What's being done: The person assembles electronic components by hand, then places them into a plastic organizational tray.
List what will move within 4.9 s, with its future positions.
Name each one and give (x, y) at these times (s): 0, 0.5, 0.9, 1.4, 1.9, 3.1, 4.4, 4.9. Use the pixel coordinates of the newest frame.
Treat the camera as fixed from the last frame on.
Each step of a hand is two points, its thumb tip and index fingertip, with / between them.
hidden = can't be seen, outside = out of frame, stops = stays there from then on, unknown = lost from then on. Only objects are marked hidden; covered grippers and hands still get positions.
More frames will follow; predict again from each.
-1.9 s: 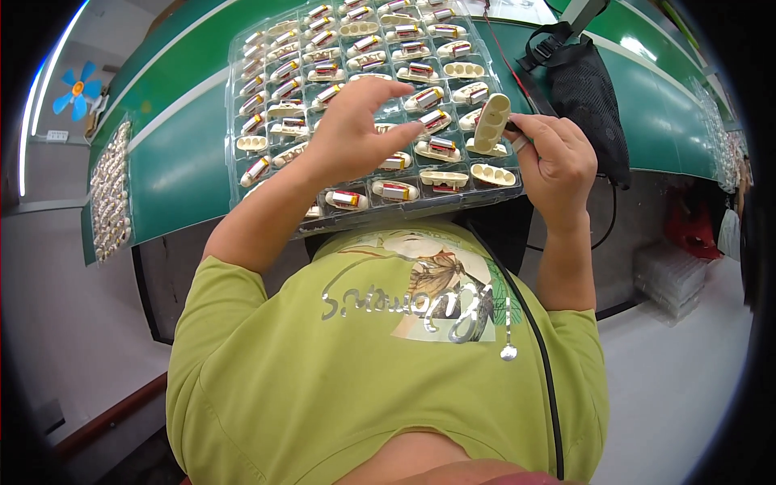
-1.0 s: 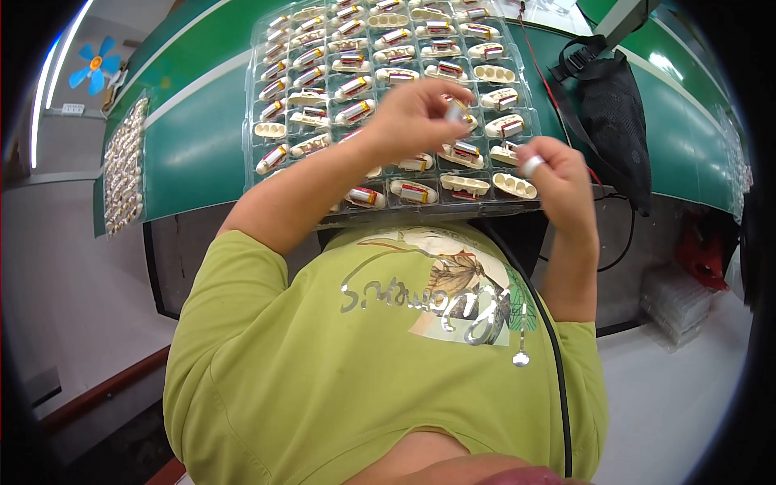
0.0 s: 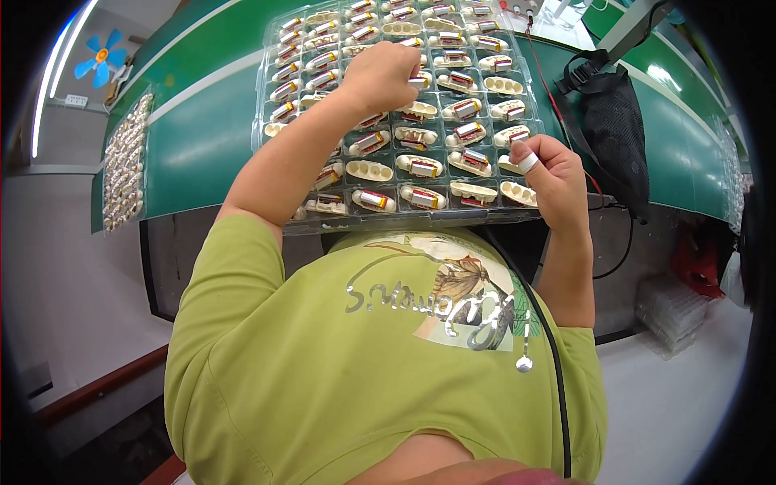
cream oval battery module: (418, 80) (486, 126) (491, 136) (708, 103) hidden (441, 43) (435, 71) hidden
cream oval battery module: (410, 61) (410, 61) (410, 61) (412, 61) (403, 30) (405, 53) (415, 64) (406, 66)
left hand: (409, 87)/(406, 74) (479, 111)/(486, 115) (488, 130)/(492, 130) (409, 62)/(411, 52) (392, 28)/(395, 22) (429, 71)/(427, 50) (441, 82)/(442, 65) (404, 79)/(404, 61)
right hand: (514, 146)/(516, 164) (492, 144)/(491, 152) (499, 148)/(501, 159) (708, 141)/(697, 129) unknown

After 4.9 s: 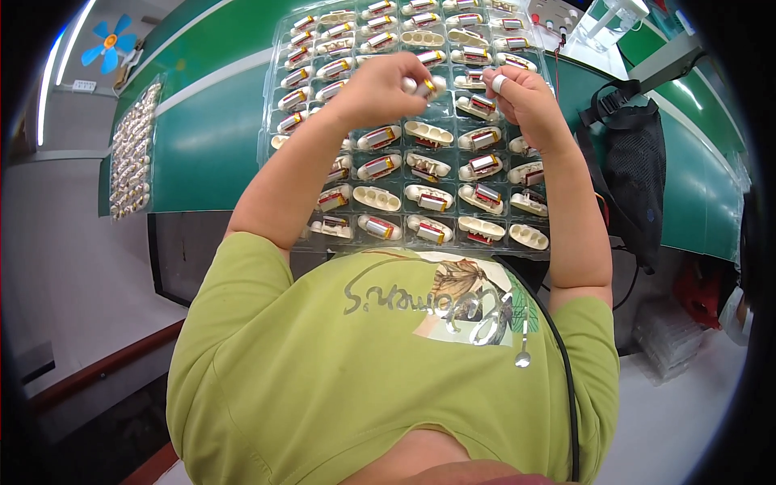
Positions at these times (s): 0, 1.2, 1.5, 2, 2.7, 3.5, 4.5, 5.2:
cream oval battery module: (424, 87) (444, 89) (444, 88) (470, 72) (468, 60) hidden hidden hidden
cream oval battery module: (429, 57) hidden hidden hidden (415, 31) (419, 33) (442, 86) (466, 75)
left hand: (421, 97)/(424, 75) (441, 32)/(475, 62) (440, 33)/(473, 63) (460, 52)/(458, 59) (418, 30)/(407, 16) (427, 56)/(432, 39) (452, 30)/(477, 58) (470, 42)/(467, 57)
right hand: (486, 70)/(488, 90) (460, 91)/(466, 105) (458, 95)/(467, 106) (486, 79)/(485, 93) (483, 82)/(485, 82) (483, 79)/(481, 93) (456, 94)/(461, 99) (468, 90)/(470, 97)

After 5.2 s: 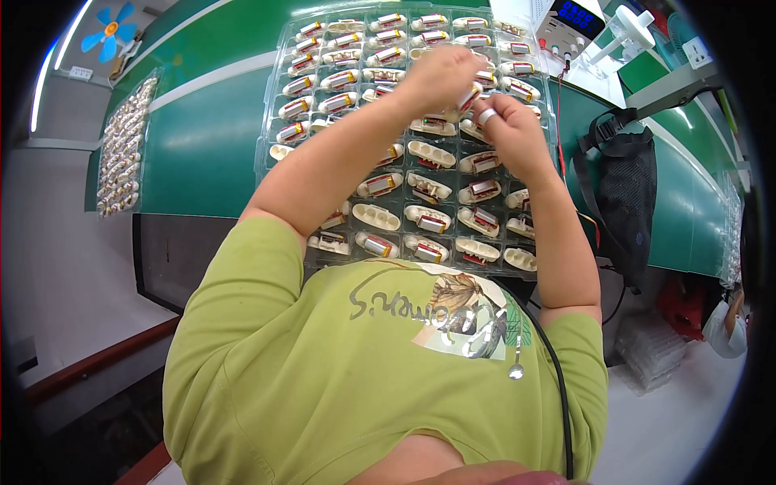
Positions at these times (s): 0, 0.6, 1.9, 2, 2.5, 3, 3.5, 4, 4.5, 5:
cream oval battery module: (470, 96) (481, 81) (462, 100) (458, 97) (434, 79) stops
cream oval battery module: (421, 53) (452, 45) (456, 92) (435, 51) (426, 67) (459, 96) (474, 97) (502, 75) (497, 84) (490, 91)
cream oval battery module: (430, 38) (430, 38) (430, 38) (430, 38) (430, 38) (430, 38) (430, 38) (432, 29) (433, 20) (459, 88)
left hand: (478, 63)/(472, 77) (435, 57)/(426, 53) (458, 113)/(467, 85) (441, 80)/(442, 54) (442, 58)/(448, 52) (466, 52)/(480, 81) (477, 55)/(487, 91) (462, 36)/(450, 36) (429, 38)/(421, 29) (469, 111)/(491, 79)
right hand: (472, 111)/(473, 118) (488, 104)/(493, 102) (472, 111)/(476, 125) (485, 102)/(489, 121) (485, 97)/(487, 117) (485, 100)/(481, 117) (479, 106)/(474, 118) (498, 97)/(494, 103) (490, 106)/(494, 105) (489, 98)/(484, 113)

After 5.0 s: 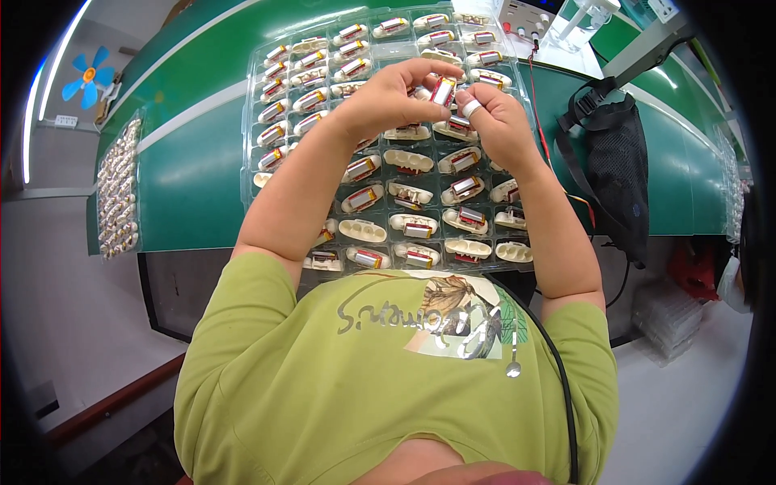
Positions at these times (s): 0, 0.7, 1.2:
cream oval battery module: (421, 92) (381, 43) (420, 87)
left hand: (439, 113)/(457, 75) (389, 61)/(386, 42) (423, 42)/(446, 60)

